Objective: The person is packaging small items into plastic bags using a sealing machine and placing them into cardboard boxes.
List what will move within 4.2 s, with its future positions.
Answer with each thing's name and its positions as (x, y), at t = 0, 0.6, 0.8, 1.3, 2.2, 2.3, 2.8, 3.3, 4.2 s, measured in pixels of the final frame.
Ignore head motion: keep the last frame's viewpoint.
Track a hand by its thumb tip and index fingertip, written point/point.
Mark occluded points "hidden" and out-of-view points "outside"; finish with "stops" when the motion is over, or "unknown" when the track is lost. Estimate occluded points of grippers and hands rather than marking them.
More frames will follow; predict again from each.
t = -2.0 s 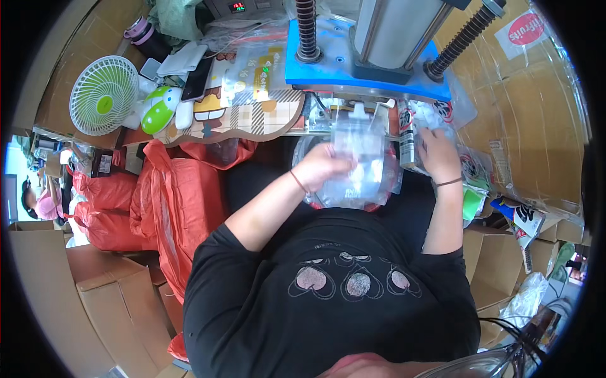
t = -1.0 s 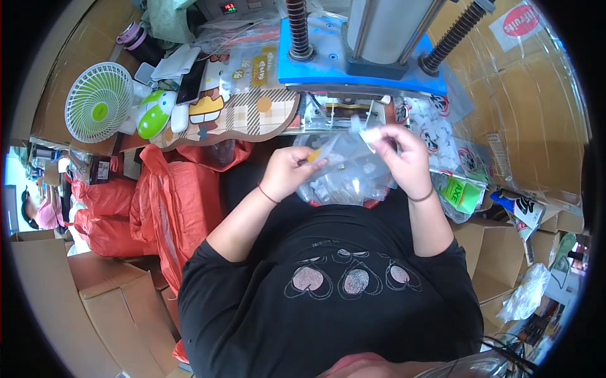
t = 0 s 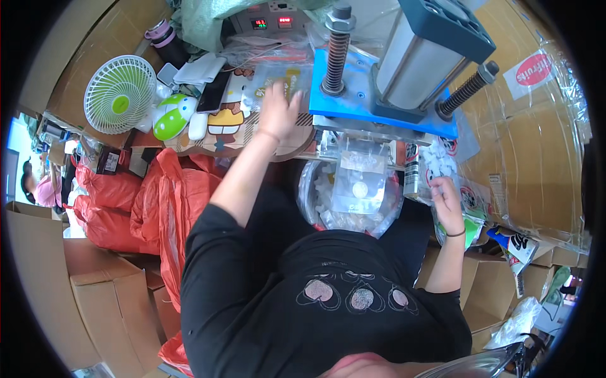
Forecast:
clear pouch with gold label: (275, 91) (271, 129) (287, 149) (361, 204) (360, 179) (360, 179) hidden hidden hidden
clear pouch with gold label: hidden hidden (277, 120) (277, 120) (281, 129) (294, 147) (357, 197) (364, 180) (360, 180)
clear pouch with gold label: hidden hidden (283, 84) (283, 84) (283, 84) (283, 84) (283, 84) (283, 84) (306, 148)
white plastic spout: hidden (433, 176) (403, 180) (376, 179) hidden hidden hidden hidden hidden
white plastic spout: hidden hidden hidden hidden (413, 185) (408, 179) (369, 162) (367, 134) hidden
left hand: (298, 94)/(285, 79) (282, 144)/(276, 118) (272, 154)/(276, 146) (354, 207)/(353, 211) (293, 152)/(288, 119) (290, 161)/(294, 142) (347, 199)/(344, 201) (361, 177)/(364, 175) (294, 158)/(294, 147)
right hand: (429, 193)/(430, 190) (432, 179)/(434, 175) (403, 178)/(404, 174) (374, 180)/(378, 173) (410, 180)/(411, 184) (405, 178)/(406, 178) (365, 169)/(371, 158) (427, 175)/(428, 162) (413, 180)/(414, 173)

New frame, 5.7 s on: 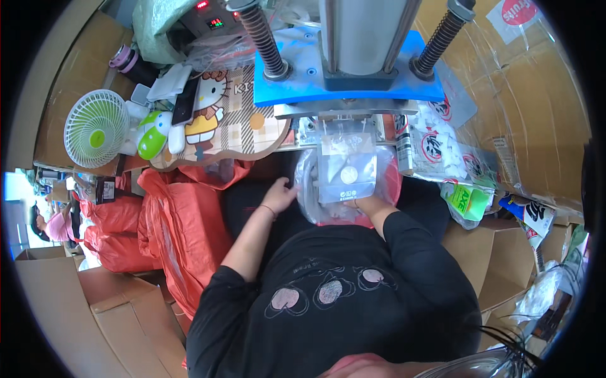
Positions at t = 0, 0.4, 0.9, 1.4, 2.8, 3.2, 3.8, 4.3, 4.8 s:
left hand: (299, 186)/(288, 184) (301, 183)/(294, 183) (348, 203)/(345, 206) (366, 219)/(370, 200) (338, 192)/(333, 183) (342, 201)/(345, 196) (333, 193)/(332, 182) (328, 192)/(321, 193) (343, 192)/(341, 185)
right hand: (343, 199)/(342, 190) (392, 177)/(403, 166) (399, 175)/(399, 179) (340, 239)/(344, 232) (339, 189)/(340, 186) (350, 196)/(345, 195) (340, 189)/(332, 182) (349, 174)/(347, 173) (339, 194)/(336, 191)

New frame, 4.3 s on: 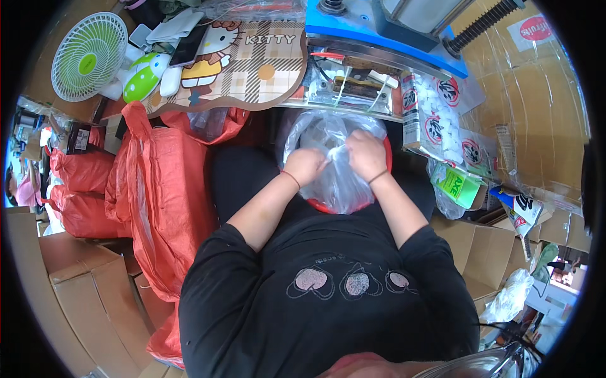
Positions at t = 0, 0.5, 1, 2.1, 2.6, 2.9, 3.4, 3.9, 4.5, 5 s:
clear plastic bag of finished pouches: (336, 164) (335, 159) (335, 161) (337, 165) (340, 169) (389, 198) (474, 253) (514, 343) (461, 376) outside
left hand: (322, 164)/(315, 164) (338, 167)/(337, 160) (328, 157)/(331, 159) (328, 174)/(324, 175) (304, 146)/(280, 132) (296, 137)/(297, 144) (414, 187)/(413, 189) (383, 187)/(382, 185) (365, 175)/(363, 170) (357, 166)/(354, 161)
right hand: (349, 149)/(347, 148) (336, 166)/(334, 163) (333, 166)/(332, 161) (337, 151)/(335, 146) (353, 191)/(351, 191) (419, 236)/(422, 235) (500, 220)/(505, 221) (514, 326)/(524, 320) (476, 373)/(482, 368) outside

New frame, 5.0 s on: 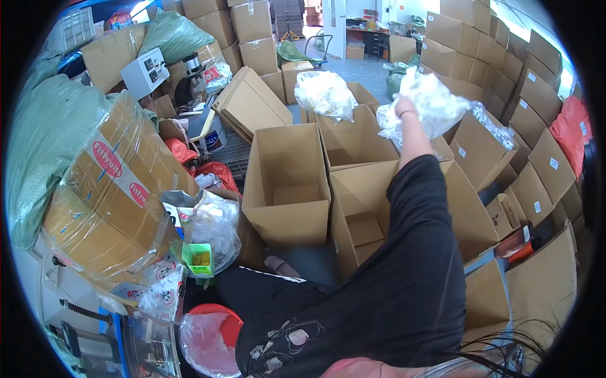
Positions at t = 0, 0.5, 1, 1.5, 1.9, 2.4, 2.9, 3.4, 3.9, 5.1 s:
clear plastic bag of finished pouches: (433, 104) (409, 141) (409, 141) hidden hidden hidden hidden hidden hidden hidden
empty clear plastic liner bag: (207, 345) (207, 345) (201, 358) (216, 356) (201, 366) (208, 369) (216, 354) (210, 351) (224, 350) (224, 349)
left hand: (224, 338)/(222, 338) (206, 374)/(206, 377) (232, 374)/(226, 370) (265, 377)/(266, 375) outside/(235, 375) outside outside (194, 376)/(185, 375) outside outside
right hand: (393, 98)/(395, 97) (313, 216)/(314, 215) (223, 341)/(208, 343) (254, 326)/(250, 318) (234, 360)/(226, 360) (200, 328)/(196, 329) (216, 304)/(211, 311) (187, 280)/(177, 286) (235, 300)/(230, 301) (244, 309)/(242, 311)

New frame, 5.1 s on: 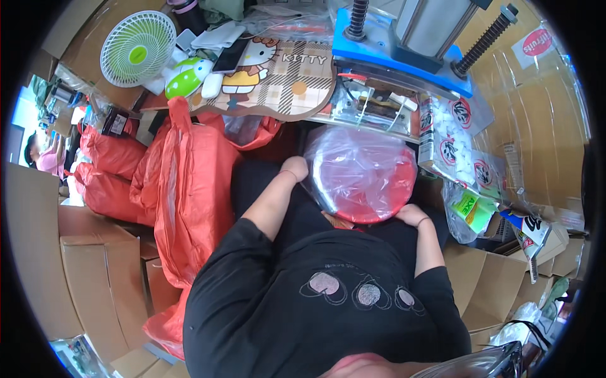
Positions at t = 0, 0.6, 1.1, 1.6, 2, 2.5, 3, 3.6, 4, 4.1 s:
empty clear plastic liner bag: (358, 175) (361, 180) (360, 185) (356, 168) (342, 147) stops
large red woven sack with clear lining: (191, 189) (191, 189) (191, 189) (200, 198) (188, 200) (194, 196) (201, 185) (221, 195) (205, 201) (205, 203)
left hand: (302, 170)/(304, 165) (326, 128)/(324, 120) (319, 147)/(319, 134) (206, 209)/(177, 195) (212, 221)/(203, 201) (167, 164)/(157, 143) (172, 127)/(179, 125) (189, 153)/(184, 148) (184, 218)/(164, 199) (181, 227)/(161, 213)
right hand: (396, 215)/(393, 210) (411, 160)/(420, 152) (404, 174)/(411, 171) (368, 205)/(374, 202) (219, 210)/(204, 189) (226, 176)/(218, 168) (209, 146)/(221, 144) (239, 141)/(235, 139) (240, 145)/(234, 138) (238, 152)/(230, 145)

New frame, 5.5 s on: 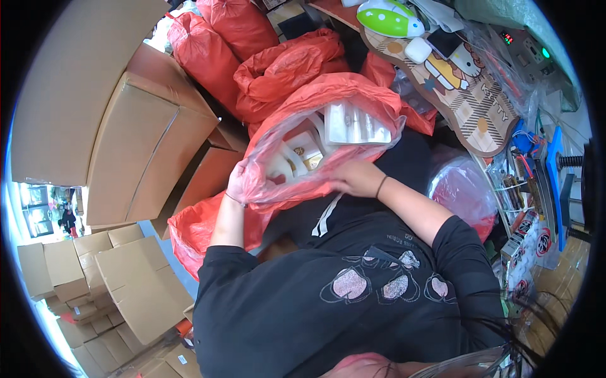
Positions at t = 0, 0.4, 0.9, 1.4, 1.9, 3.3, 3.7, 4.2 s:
large red woven sack with clear lining: (320, 142) (314, 144) (319, 137) (328, 136) (325, 138) (332, 135) stops
stack of flat pouches with gold labels: (362, 124) (362, 124) (362, 124) (362, 124) (347, 124) (433, 241) (416, 257) (419, 233)
stack of flat pouches with gold labels: hidden hidden hidden hidden hidden (380, 190) (418, 191) (429, 191)
left hand: (249, 160)/(270, 155) (251, 164)/(270, 162) (313, 141)/(304, 118) (284, 104)/(288, 105) (317, 194)/(312, 190) (396, 172)/(416, 170) (423, 177)/(438, 208) (423, 167)/(430, 175)
right hand: (337, 191)/(330, 179) (341, 91)/(336, 85) (341, 89)/(345, 81) (359, 78)/(359, 76) (354, 140)/(345, 108) (484, 258)/(473, 228) (451, 273)/(452, 263) (446, 236)/(448, 215)

